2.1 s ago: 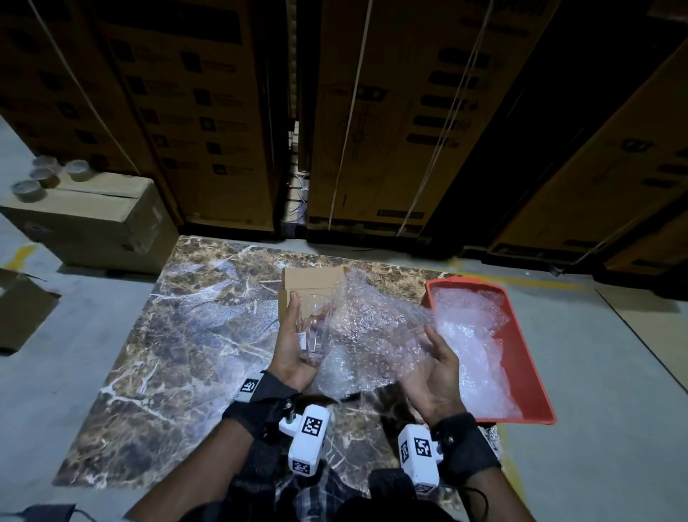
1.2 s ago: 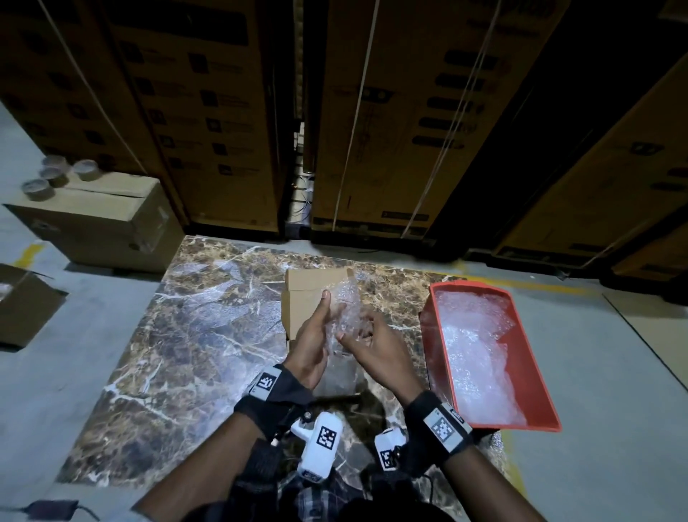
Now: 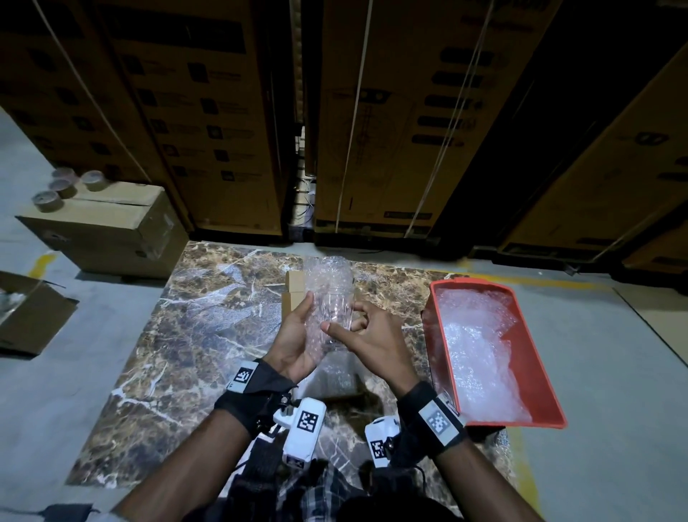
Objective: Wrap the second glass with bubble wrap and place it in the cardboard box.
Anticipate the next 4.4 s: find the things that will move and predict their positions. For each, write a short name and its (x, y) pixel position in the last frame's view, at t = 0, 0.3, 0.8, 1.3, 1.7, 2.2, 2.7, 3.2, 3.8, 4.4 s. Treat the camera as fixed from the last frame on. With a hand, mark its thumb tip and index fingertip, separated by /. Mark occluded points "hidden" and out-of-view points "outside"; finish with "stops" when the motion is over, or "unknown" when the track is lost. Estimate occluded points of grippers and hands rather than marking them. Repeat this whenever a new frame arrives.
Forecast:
clear drinking glass: (332, 321) (328, 328) (325, 333) (303, 321) (303, 340) (327, 349) (322, 344) (327, 338) (333, 331) (354, 319)
bubble wrap sheet: (329, 307) (327, 306) (324, 311) (341, 316) (359, 336) (373, 332) (364, 323) (322, 325) (334, 304) (357, 292)
left hand: (312, 296)/(336, 297) (312, 296)/(326, 299) (341, 308)/(322, 304) (312, 297)/(330, 290) (313, 314)/(314, 315) (346, 327)/(333, 289) (339, 326)/(329, 305) unknown
right hand: (325, 319)/(350, 299) (319, 328)/(341, 309) (315, 332)/(334, 313) (386, 316)/(360, 345) (392, 322)/(384, 321) (404, 285)/(402, 264) (381, 264)/(389, 243) (322, 259)/(337, 224) (350, 327)/(365, 286) (350, 326)/(374, 290)

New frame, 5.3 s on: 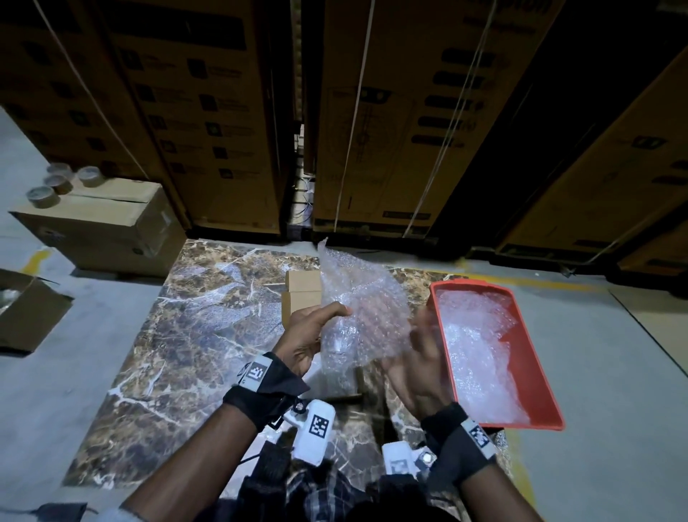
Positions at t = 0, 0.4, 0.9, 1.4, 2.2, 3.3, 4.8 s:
clear drinking glass: (338, 337) (335, 349) (327, 343) (338, 345) (338, 327) (331, 326) (339, 316)
bubble wrap sheet: (360, 312) (369, 335) (362, 331) (364, 329) (343, 315) (332, 312) (339, 298)
left hand: (352, 313)/(350, 315) (355, 327)/(352, 331) (347, 321)/(348, 319) (352, 314)/(339, 327) (355, 312)/(333, 313) (336, 310)/(345, 295) (332, 299)/(331, 281)
right hand: (416, 304)/(386, 301) (396, 292)/(371, 298) (399, 304)/(397, 299) (387, 314)/(391, 304) (353, 295)/(371, 262) (336, 298)/(345, 247) (330, 304)/(349, 289)

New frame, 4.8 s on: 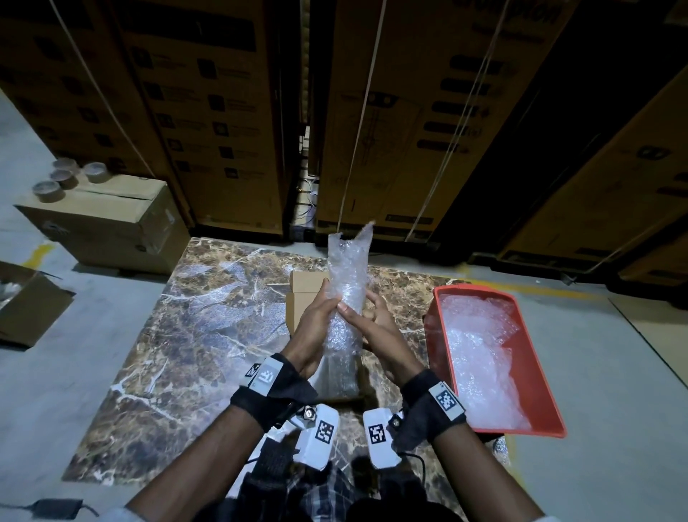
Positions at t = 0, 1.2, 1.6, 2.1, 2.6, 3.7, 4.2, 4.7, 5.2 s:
clear drinking glass: (345, 317) (364, 310) (353, 324) (337, 322) (346, 322) (336, 321) (333, 319) (325, 341) (317, 346)
bubble wrap sheet: (346, 299) (363, 278) (344, 295) (333, 293) (360, 295) (353, 298) (348, 291) (332, 309) (325, 306)
left hand: (339, 300)/(338, 282) (346, 285)/(327, 277) (365, 290)/(376, 294) (358, 296)/(353, 301) (362, 347)/(360, 320) (348, 338)/(331, 314) (355, 340)/(339, 318) (349, 346)/(355, 338) (336, 328)/(350, 323)
right hand: (337, 305)/(356, 291) (358, 298)/(365, 294) (361, 305)/(347, 307) (351, 316)/(351, 293) (370, 312)/(370, 281) (360, 279)/(368, 294) (405, 275)/(406, 273) (371, 310)/(360, 299) (350, 311)/(344, 300)

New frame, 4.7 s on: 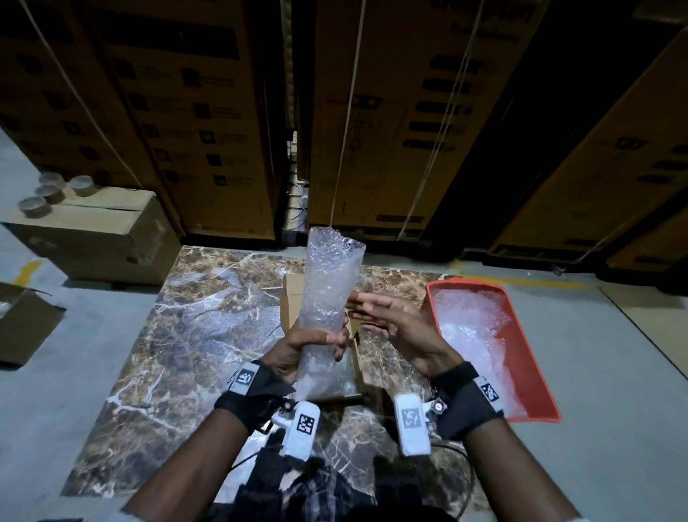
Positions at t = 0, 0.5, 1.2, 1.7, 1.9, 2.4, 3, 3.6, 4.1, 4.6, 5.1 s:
clear drinking glass: (319, 339) (311, 344) (314, 353) (306, 354) (306, 345) (318, 341) (315, 329) (325, 323) (296, 309) (301, 312) (302, 315)
bubble wrap sheet: (325, 307) (317, 305) (316, 345) (307, 347) (306, 338) (319, 335) (315, 324) (324, 320) (296, 307) (300, 311) (301, 314)
left hand: (342, 342)/(349, 334) (329, 325)/(343, 320) (339, 354)/(350, 351) (336, 354)/(344, 343) (334, 348)/(336, 336) (345, 352)/(346, 340) (337, 347)/(337, 326) (339, 348)/(342, 323) (308, 275)/(306, 275) (313, 280)/(311, 285) (313, 287)/(307, 298)
right hand: (363, 306)/(351, 296) (342, 308)/(336, 298) (330, 370)/(354, 360) (325, 369)/(332, 361) (335, 335)/(331, 315) (317, 375)/(352, 350) (319, 362)/(319, 332) (315, 381)/(349, 346) (320, 313)/(325, 300) (301, 331)/(302, 305) (303, 338)/(303, 332)

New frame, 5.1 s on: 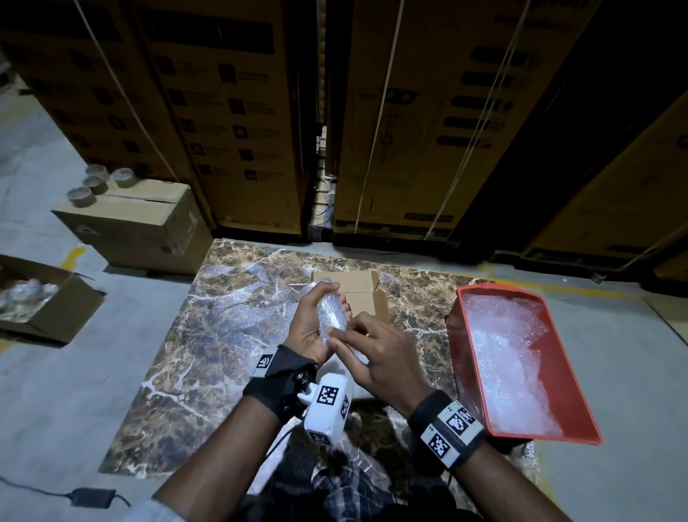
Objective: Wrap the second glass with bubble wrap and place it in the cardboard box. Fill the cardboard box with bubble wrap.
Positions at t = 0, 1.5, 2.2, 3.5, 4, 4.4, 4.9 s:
clear drinking glass: (332, 316) (330, 380) hidden hidden hidden hidden hidden
bubble wrap sheet: (332, 316) (330, 376) (334, 363) (354, 374) hidden hidden hidden
bubble wrap sheet: hidden hidden hidden (508, 361) (502, 362) (491, 359) (516, 349)
left hand: (344, 288)/(338, 298) (333, 359)/(322, 359) (346, 372)/(333, 366) (362, 346)/(359, 357) (458, 353)/(448, 361) (443, 350)/(436, 360) (446, 350)/(438, 362)
right hand: (333, 340)/(334, 333) (329, 373)/(346, 381) (340, 383)/(345, 386) (436, 352)/(431, 347) (514, 345)/(520, 351) (484, 366)/(495, 368) (518, 338)/(527, 343)

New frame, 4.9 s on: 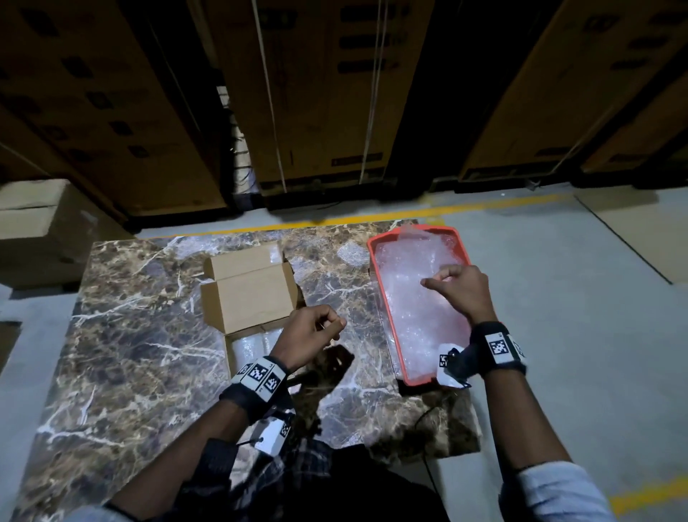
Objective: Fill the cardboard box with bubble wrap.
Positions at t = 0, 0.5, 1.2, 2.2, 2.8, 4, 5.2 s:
bubble wrap sheet: (421, 296) (325, 308) (221, 350) (206, 355) (208, 349) (224, 365) (218, 364)
left hand: (344, 319)/(339, 332) (298, 310)/(288, 269) (185, 328)/(200, 325) (175, 338)/(174, 325) (183, 333)/(190, 315) (216, 358)/(217, 345) (187, 354)/(197, 353)
right hand: (423, 284)/(433, 287) (341, 304)/(355, 306) (261, 347)/(261, 298) (259, 333)/(250, 325) (256, 318)/(244, 326) (258, 352)/(259, 340) (274, 332)/(260, 340)

